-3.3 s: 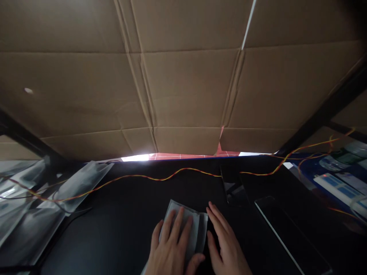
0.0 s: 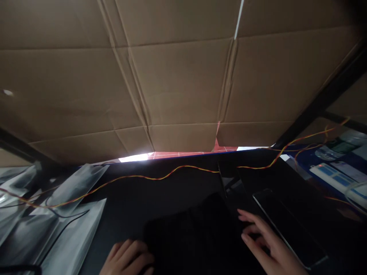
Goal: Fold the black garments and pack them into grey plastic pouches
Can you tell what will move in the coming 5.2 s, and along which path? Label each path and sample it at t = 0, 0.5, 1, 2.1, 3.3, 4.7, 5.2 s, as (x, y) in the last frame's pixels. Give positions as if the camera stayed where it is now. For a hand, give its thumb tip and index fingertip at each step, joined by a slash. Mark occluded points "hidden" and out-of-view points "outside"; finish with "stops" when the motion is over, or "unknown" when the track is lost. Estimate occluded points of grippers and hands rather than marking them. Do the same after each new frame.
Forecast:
black garment: hidden (190, 242) (183, 242) (186, 228) (184, 228) (176, 242) (174, 244)
right hand: (246, 229)/(241, 212) (230, 221)/(223, 218) (222, 227)/(218, 232) unknown

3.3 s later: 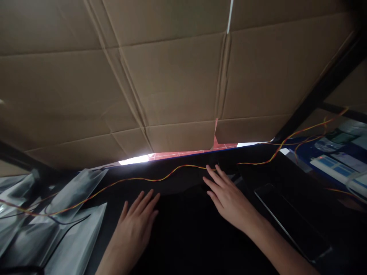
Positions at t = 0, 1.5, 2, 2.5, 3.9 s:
black garment: (186, 229) (179, 244) (177, 247) (179, 250) (189, 248)
right hand: (209, 193)/(201, 182) (222, 250)/(210, 248) (214, 244)/(206, 245) (220, 257)/(213, 254) (232, 233)/(232, 214)

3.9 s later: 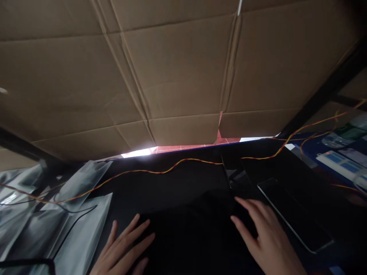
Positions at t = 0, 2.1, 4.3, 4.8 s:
grey translucent plastic pouch: (81, 237) (81, 237) hidden (171, 224)
black garment: (192, 235) (179, 237) hidden (197, 228)
right hand: (234, 223)/(235, 205) (201, 234)/(184, 230) unknown

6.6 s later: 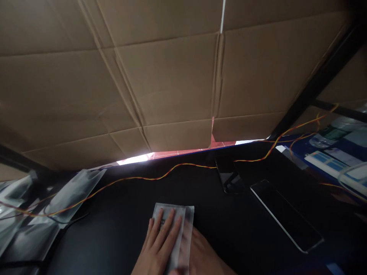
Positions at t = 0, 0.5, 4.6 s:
grey translucent plastic pouch: (170, 240) (173, 235) (98, 232)
left hand: (179, 274)/(179, 222) outside/(183, 221) (176, 235)/(189, 215)
right hand: (170, 264)/(162, 235) (162, 261)/(157, 235) (210, 234)/(196, 217)

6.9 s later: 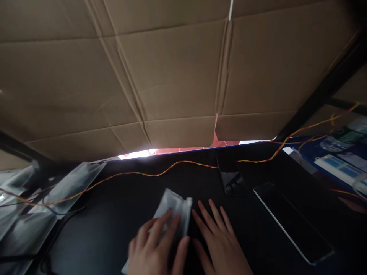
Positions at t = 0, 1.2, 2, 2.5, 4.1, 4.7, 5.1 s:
grey translucent plastic pouch: (165, 228) (174, 235) (104, 231) (92, 232) stops
black garment: hidden hidden (194, 222) (181, 230) (182, 237) (179, 233) (179, 231)
left hand: (174, 242)/(177, 223) (177, 225)/(182, 201) (110, 227)/(115, 205) (170, 248)/(165, 217) (146, 240)/(159, 230) (150, 247)/(165, 229) (165, 263)/(173, 222)
right hand: (202, 238)/(191, 212) (208, 240)/(196, 225) (215, 219)/(214, 199) (189, 230)/(181, 216) (231, 228)/(219, 217) (210, 256)/(195, 223) (196, 232)/(187, 205)

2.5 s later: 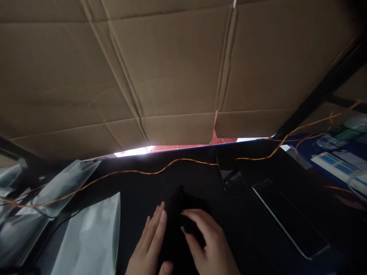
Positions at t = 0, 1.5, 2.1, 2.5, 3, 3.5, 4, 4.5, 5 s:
left hand: (169, 248)/(164, 216) (145, 241)/(158, 230) (148, 247)/(163, 229) (165, 263)/(172, 221) (172, 226)/(169, 198) (155, 207)/(160, 189) (132, 229)/(143, 219) unknown
right hand: (189, 229)/(180, 215) (230, 226)/(219, 215) (209, 253)/(194, 221) (196, 231)/(187, 204) (192, 222)/(187, 195) (205, 200)/(196, 180) (228, 205)/(219, 209) (219, 262)/(210, 262) (203, 230)/(188, 219)

